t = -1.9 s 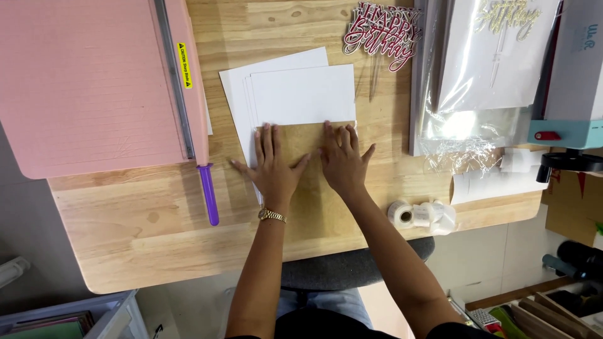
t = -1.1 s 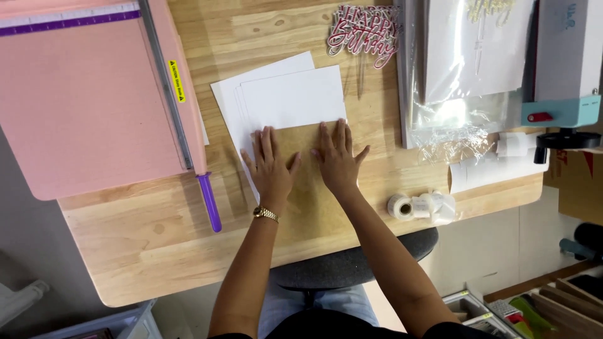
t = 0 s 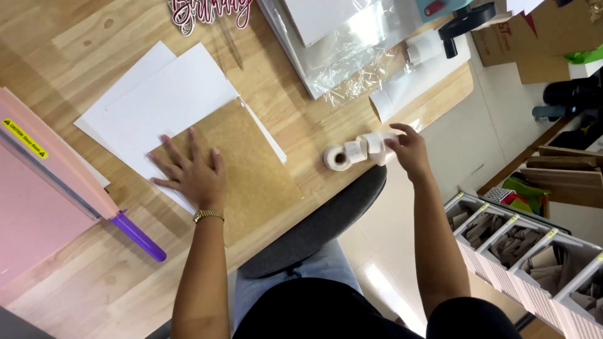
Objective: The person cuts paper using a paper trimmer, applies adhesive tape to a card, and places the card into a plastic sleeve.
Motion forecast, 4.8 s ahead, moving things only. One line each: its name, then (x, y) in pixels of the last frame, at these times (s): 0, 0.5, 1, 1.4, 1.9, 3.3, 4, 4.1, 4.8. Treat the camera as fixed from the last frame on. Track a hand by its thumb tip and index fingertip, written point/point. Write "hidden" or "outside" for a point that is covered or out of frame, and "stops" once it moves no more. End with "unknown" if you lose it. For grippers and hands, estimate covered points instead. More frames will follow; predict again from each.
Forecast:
right hand: (387, 139)/(394, 123) (466, 105)/(467, 91) (380, 161)/(393, 174) (377, 168)/(369, 161) (371, 169)/(366, 158) (368, 125)/(369, 125) (368, 96)/(367, 97) (367, 99)/(366, 99) (270, 142)/(277, 125)

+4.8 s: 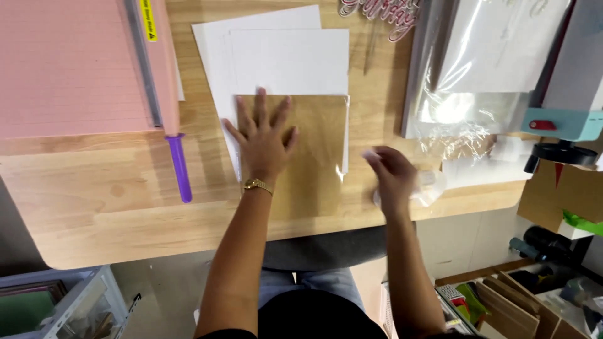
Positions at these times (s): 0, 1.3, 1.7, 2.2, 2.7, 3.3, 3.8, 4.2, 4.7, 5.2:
kraft-backed birthday topper card in clear sleeve: (293, 155) (284, 156) (285, 158) (284, 158) (286, 162) (286, 174) (284, 182) (293, 194) (337, 207) (477, 185)
small white adhesive label: (370, 155) (288, 107) (286, 111) (287, 111) (289, 112) (290, 120) (284, 120) (283, 128) hidden hidden
left hand: (294, 128)/(290, 98) (290, 130)/(281, 100) (291, 131)/(280, 102) (292, 132)/(279, 102) (285, 132)/(279, 104) (276, 145)/(270, 117) (274, 236)/(269, 203) (328, 231)/(313, 195) (359, 272)/(330, 225) (387, 297)/(383, 247)
right hand: (367, 155)/(380, 144) (289, 109)/(290, 103) (284, 111)/(285, 105) (286, 111)/(291, 106) (294, 108)/(311, 113) (315, 188)/(338, 193) (326, 195)/(331, 195) (331, 221)/(331, 209) (358, 262)/(347, 244) (523, 199)/(522, 168)

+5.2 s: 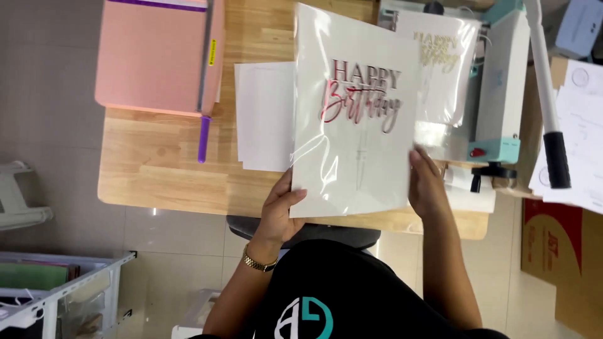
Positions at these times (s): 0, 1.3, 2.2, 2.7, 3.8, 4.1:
kraft-backed birthday topper card in clear sleeve: (354, 115) (436, 51) (436, 58) stops
left hand: (302, 192)/(303, 157) (340, 165)/(334, 164) (402, 161)/(411, 157) (389, 157)/(363, 124) (387, 159)/(367, 127) (388, 161)/(367, 127)
right hand: (410, 152)/(414, 137) (455, 109)/(478, 99) (407, 156)/(411, 140) (407, 151)/(403, 137) (408, 151)/(407, 146) (412, 169)/(410, 166)

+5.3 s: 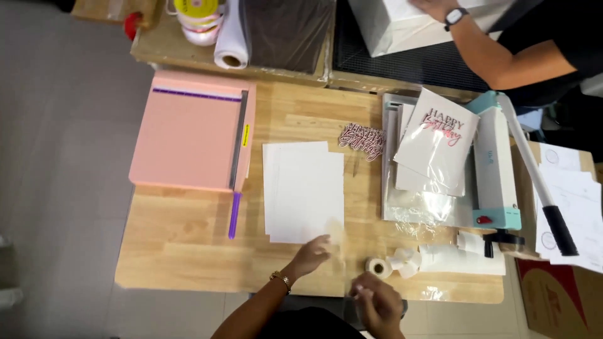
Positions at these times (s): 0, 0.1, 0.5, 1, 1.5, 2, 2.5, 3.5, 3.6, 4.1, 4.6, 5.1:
empty clear plastic sleeve: (347, 264) (356, 273) (349, 279) (383, 264) (436, 189) (422, 194) (406, 196) stops
white cardstock sheet: (309, 198) (309, 198) (306, 196) (304, 194) (301, 193) (288, 188) (171, 153) (181, 136) (179, 135) (188, 133) (196, 136) (200, 132)
pink paper trimmer blade arm with purple handle: (245, 148) (245, 148) (245, 148) (245, 148) (245, 148) (245, 148) (245, 148) (248, 147) (247, 147) (247, 146) (219, 113) (212, 107)
left hand: (329, 255)/(327, 236) (311, 237)/(305, 223) (297, 219)/(270, 202) (287, 217)/(270, 209) (282, 216)/(262, 205) (256, 203)/(255, 196) (132, 174)/(132, 166) (138, 142)/(135, 131) (139, 147)/(133, 135) (168, 151)/(164, 130) (175, 153)/(174, 131) (180, 151)/(178, 129)
right hand: (361, 288)/(354, 289) (381, 276)/(373, 277) (375, 304)/(383, 303) (408, 246)/(406, 246) (478, 227)/(478, 222) (463, 235)/(478, 240) (304, 222)/(316, 215) (232, 216)/(239, 213) (231, 216)/(237, 213) (230, 218)/(237, 215) (220, 179)/(232, 169) (215, 168)/(231, 160)

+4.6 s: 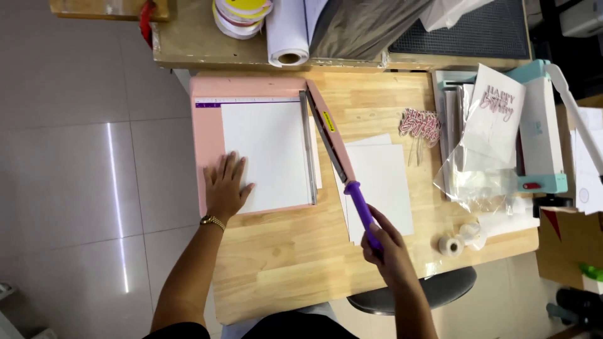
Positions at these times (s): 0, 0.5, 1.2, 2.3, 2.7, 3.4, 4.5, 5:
pink paper trimmer blade arm with purple handle: (338, 146) (337, 143) (337, 144) (337, 144) (337, 144) (337, 144) (323, 160) (320, 163)
right hand: (369, 225)/(362, 205) (373, 220)/(366, 199) (373, 219)/(366, 199) (372, 217)/(365, 197) (369, 218)/(363, 197) (369, 219)/(364, 198) (328, 239)/(330, 236) (320, 240)/(322, 237)

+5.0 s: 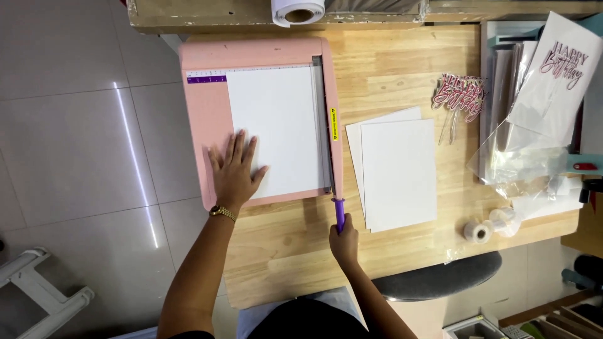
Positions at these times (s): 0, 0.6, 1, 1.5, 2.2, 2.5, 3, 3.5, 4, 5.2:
white cardstock sheet: (278, 130) (276, 134) (274, 139) (263, 159) (279, 162) (281, 152) (281, 147) stops
pink paper trimmer blade arm with purple handle: (336, 142) (342, 140) (367, 129) (364, 128) (379, 123) stops
left hand: (267, 165)/(256, 137) (266, 167)/(254, 139) (254, 168)/(246, 139) (218, 156)/(241, 140) (236, 171)/(204, 157) (230, 174)/(213, 153) (229, 172)/(222, 150) (229, 170)/(223, 149) (228, 171)/(223, 149) (224, 177)/(218, 152)
right hand: (335, 228)/(337, 225) (349, 238)/(356, 223) (425, 244)/(416, 216) (409, 255)/(412, 224) (284, 215)/(283, 197) (260, 188)/(260, 163) (254, 178)/(259, 152) stops

